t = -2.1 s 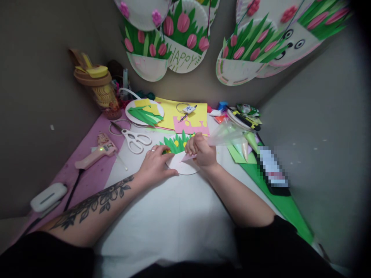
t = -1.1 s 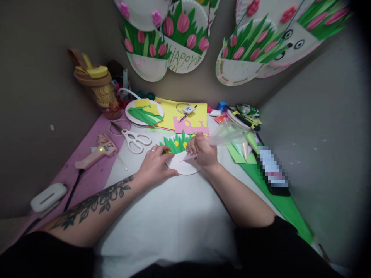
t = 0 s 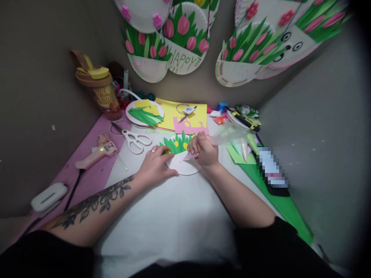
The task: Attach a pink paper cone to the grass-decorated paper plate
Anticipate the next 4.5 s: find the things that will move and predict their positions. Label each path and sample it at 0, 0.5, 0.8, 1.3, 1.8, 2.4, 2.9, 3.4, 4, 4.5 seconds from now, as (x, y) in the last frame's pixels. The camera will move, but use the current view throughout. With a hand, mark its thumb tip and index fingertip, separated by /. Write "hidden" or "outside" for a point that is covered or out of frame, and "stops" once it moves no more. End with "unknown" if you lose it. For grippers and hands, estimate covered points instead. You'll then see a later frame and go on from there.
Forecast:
right hand: (202, 130)/(200, 152) (203, 130)/(199, 152) (201, 130)/(199, 152) (206, 128)/(201, 150) (206, 127)/(201, 150) (209, 127)/(204, 150) (202, 133)/(196, 152) stops

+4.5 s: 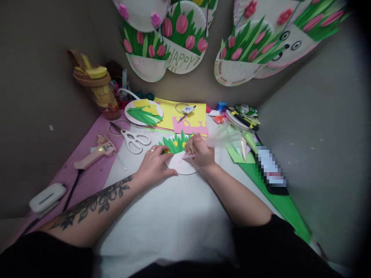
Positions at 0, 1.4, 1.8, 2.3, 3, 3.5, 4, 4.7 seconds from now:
clear piping bag with pink filling: (209, 143) (210, 143) (210, 143) (210, 143) (211, 142) (223, 138) (214, 140) (211, 140)
right hand: (199, 133)/(195, 153) (195, 135)/(196, 155) (195, 135)/(196, 156) (195, 136)/(196, 156) (193, 136)/(196, 156) (224, 120)/(214, 145) (213, 126)/(204, 148) (208, 127)/(200, 148)

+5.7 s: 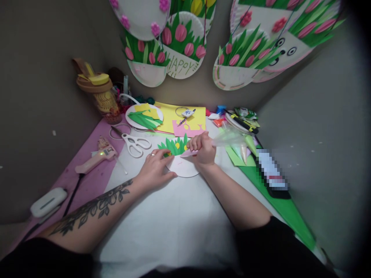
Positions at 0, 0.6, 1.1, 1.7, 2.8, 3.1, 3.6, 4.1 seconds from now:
clear piping bag with pink filling: (210, 143) (211, 143) (211, 144) (218, 146) (212, 146) (210, 147) (254, 137) (227, 143)
right hand: (208, 130)/(200, 150) (208, 130)/(200, 150) (209, 130)/(200, 150) (217, 131)/(207, 153) (210, 132)/(201, 154) (206, 133)/(198, 155) (267, 115)/(246, 137) (221, 131)/(210, 152)

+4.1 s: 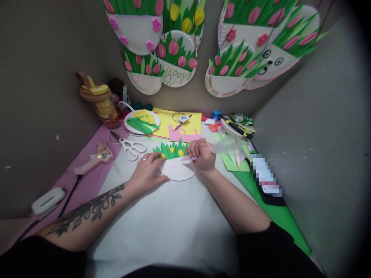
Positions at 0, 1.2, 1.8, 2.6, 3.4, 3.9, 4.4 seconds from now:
clear piping bag with pink filling: (212, 149) (202, 146) stops
right hand: (205, 138)/(198, 157) (193, 136)/(190, 153) (192, 136)/(190, 153) (193, 136)/(190, 154) (193, 136)/(190, 154) (193, 136)/(191, 153) (197, 136)/(193, 153)

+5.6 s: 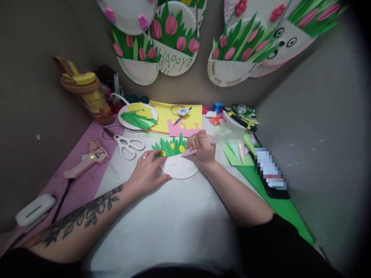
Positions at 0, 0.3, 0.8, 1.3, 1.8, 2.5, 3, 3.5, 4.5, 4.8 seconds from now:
right hand: (204, 128)/(199, 149) (204, 127)/(200, 148) (204, 127)/(198, 148) (208, 129)/(201, 150) (203, 133)/(197, 153) (200, 134)/(195, 153) (199, 134)/(196, 153) (199, 135)/(196, 154) stops

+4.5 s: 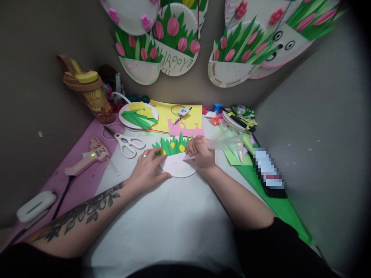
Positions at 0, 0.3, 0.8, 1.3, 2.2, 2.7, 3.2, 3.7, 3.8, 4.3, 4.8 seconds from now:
right hand: (198, 135)/(196, 155) (198, 135)/(197, 155) (200, 136)/(197, 156) (200, 137)/(198, 158) (202, 139)/(199, 160) stops

